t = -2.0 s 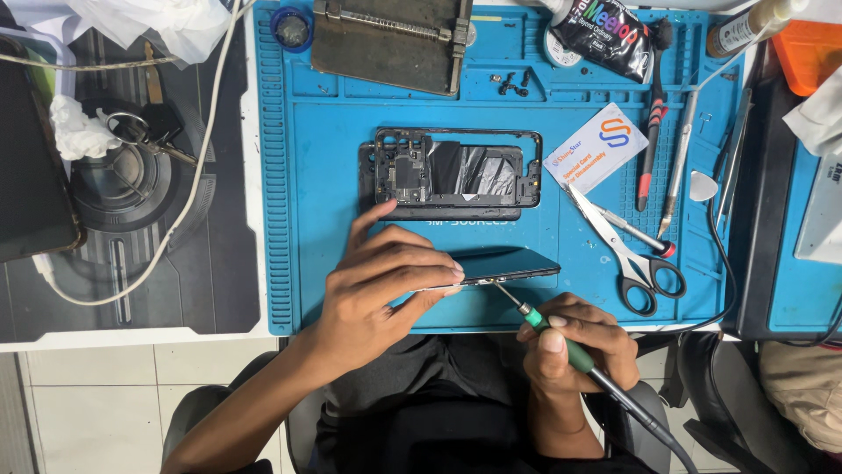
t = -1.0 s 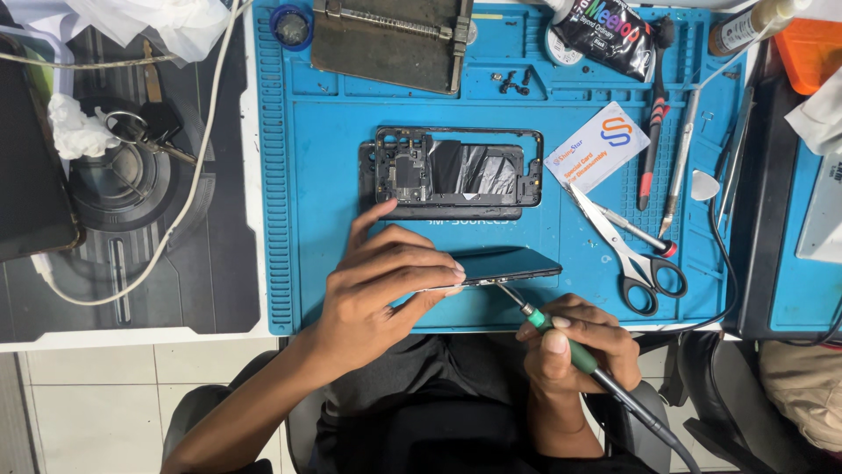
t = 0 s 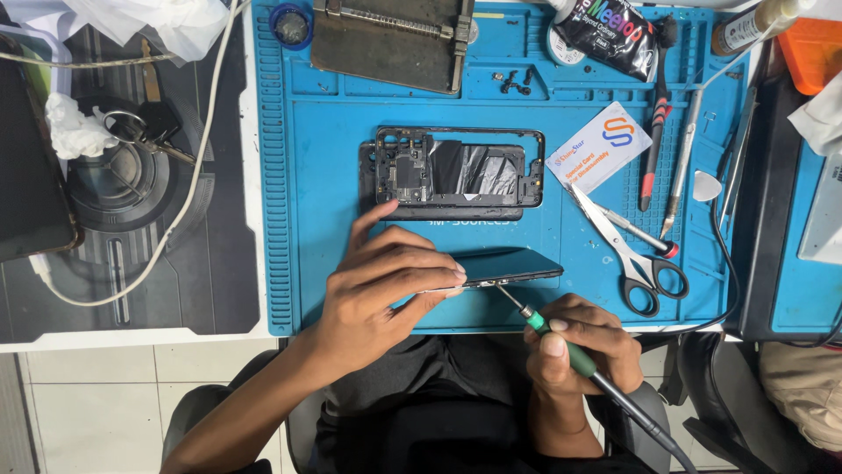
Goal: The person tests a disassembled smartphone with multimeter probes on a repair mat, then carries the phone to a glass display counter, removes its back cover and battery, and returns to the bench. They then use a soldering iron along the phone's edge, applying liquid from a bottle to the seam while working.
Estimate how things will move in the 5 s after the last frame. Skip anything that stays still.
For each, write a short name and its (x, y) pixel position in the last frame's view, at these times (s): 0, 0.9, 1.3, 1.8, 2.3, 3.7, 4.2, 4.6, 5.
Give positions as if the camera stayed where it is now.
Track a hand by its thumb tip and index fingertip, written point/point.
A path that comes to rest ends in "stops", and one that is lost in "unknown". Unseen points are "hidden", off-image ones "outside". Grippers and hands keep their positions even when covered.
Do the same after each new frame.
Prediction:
black smartphone screen assembly: (484, 276) (483, 276) (482, 275) (483, 276) (485, 275) (482, 277) (481, 276) (464, 293) (469, 304)
green-handled soldering iron: (580, 359) (582, 357) (583, 355) (585, 355) (583, 355) (581, 357) (604, 362) (619, 336) (575, 350)
left hand: (454, 292)/(457, 279) (454, 292)/(457, 282) (453, 290)/(454, 280) (454, 291)/(457, 280) (455, 290)/(457, 279) (453, 292)/(455, 281) (453, 290)/(454, 279) (450, 304)/(443, 300) (468, 305)/(459, 311)
right hand: (557, 335)/(573, 321) (558, 335)/(568, 321) (558, 332)/(567, 320) (562, 331)/(576, 321) (559, 334)/(567, 320) (557, 331)/(567, 320) (598, 341)/(609, 333) (590, 340)/(617, 305) (538, 331)/(566, 314)

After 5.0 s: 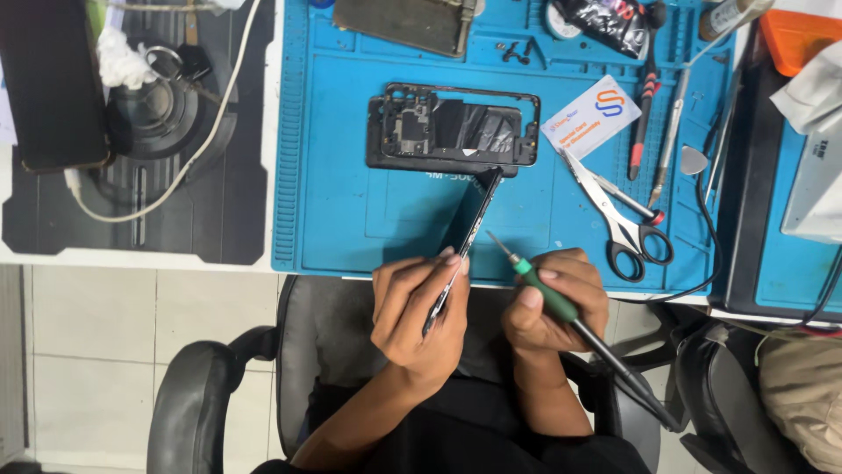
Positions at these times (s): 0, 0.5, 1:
green-handled soldering iron: (562, 307) (554, 325) (556, 325)
right hand: (527, 287)/(556, 274) (522, 300)/(550, 293) (525, 301)/(551, 293)

